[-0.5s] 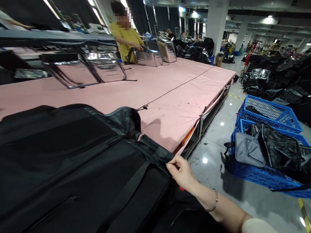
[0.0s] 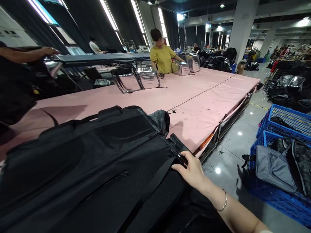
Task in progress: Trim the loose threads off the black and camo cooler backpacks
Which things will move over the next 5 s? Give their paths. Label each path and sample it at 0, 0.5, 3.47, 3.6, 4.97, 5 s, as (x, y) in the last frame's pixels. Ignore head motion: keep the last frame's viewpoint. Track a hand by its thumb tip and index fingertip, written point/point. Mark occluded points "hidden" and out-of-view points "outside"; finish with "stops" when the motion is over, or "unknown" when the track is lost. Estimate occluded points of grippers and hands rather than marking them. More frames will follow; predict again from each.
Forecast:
black and camo cooler backpack: (100, 175) (100, 175) (147, 159) (160, 158) (154, 154) (154, 154)
red and black thread snips: (182, 159) (187, 163) (213, 144) (219, 125) (152, 203) (152, 204)
right hand: (175, 163)/(178, 158) (183, 164)/(183, 167) (208, 141)/(209, 141) (211, 125)/(214, 127) (149, 210)/(152, 205) (149, 210)/(151, 206)

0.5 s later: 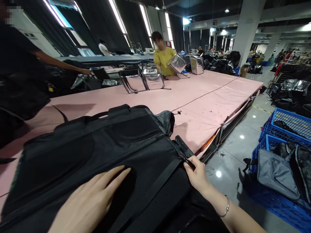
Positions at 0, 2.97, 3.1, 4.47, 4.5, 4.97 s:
black and camo cooler backpack: (109, 172) (153, 158) (164, 158) (159, 154) stops
red and black thread snips: (190, 164) (215, 146) (221, 128) (157, 200) (157, 201) (142, 218)
left hand: (108, 189)/(124, 174) (74, 213)/(87, 207) (94, 220)/(103, 213) (118, 228)/(121, 221) (116, 229)/(120, 221) (118, 226)/(124, 228)
right hand: (186, 164)/(186, 168) (211, 143)/(211, 142) (214, 127)/(217, 129) (155, 206)/(156, 203) (155, 207)/(156, 203) (148, 225)/(153, 220)

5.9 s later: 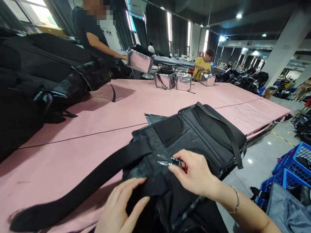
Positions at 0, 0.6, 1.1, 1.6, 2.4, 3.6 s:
black and camo cooler backpack: (182, 159) (184, 164) (182, 163) (182, 163) (182, 163) (204, 155)
red and black thread snips: (176, 162) (168, 156) (173, 163) (175, 163) (172, 171) (203, 189)
left hand: (145, 195)/(144, 182) (144, 180)/(157, 172) (148, 186)/(151, 183) (145, 177)/(158, 171) (146, 182)/(145, 188) outside
right hand: (170, 167)/(172, 162) (163, 160)/(165, 157) (172, 167)/(172, 162) (175, 168)/(174, 163) (172, 176)/(173, 170) (204, 198)/(205, 187)

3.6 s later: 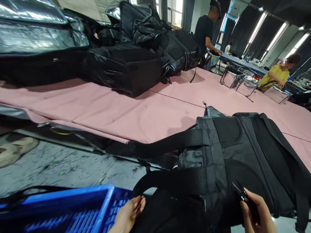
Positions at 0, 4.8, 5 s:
red and black thread snips: (242, 194) (258, 136) (257, 137)
right hand: (242, 201)/(243, 193) (257, 137)/(254, 135) (257, 140)/(253, 138)

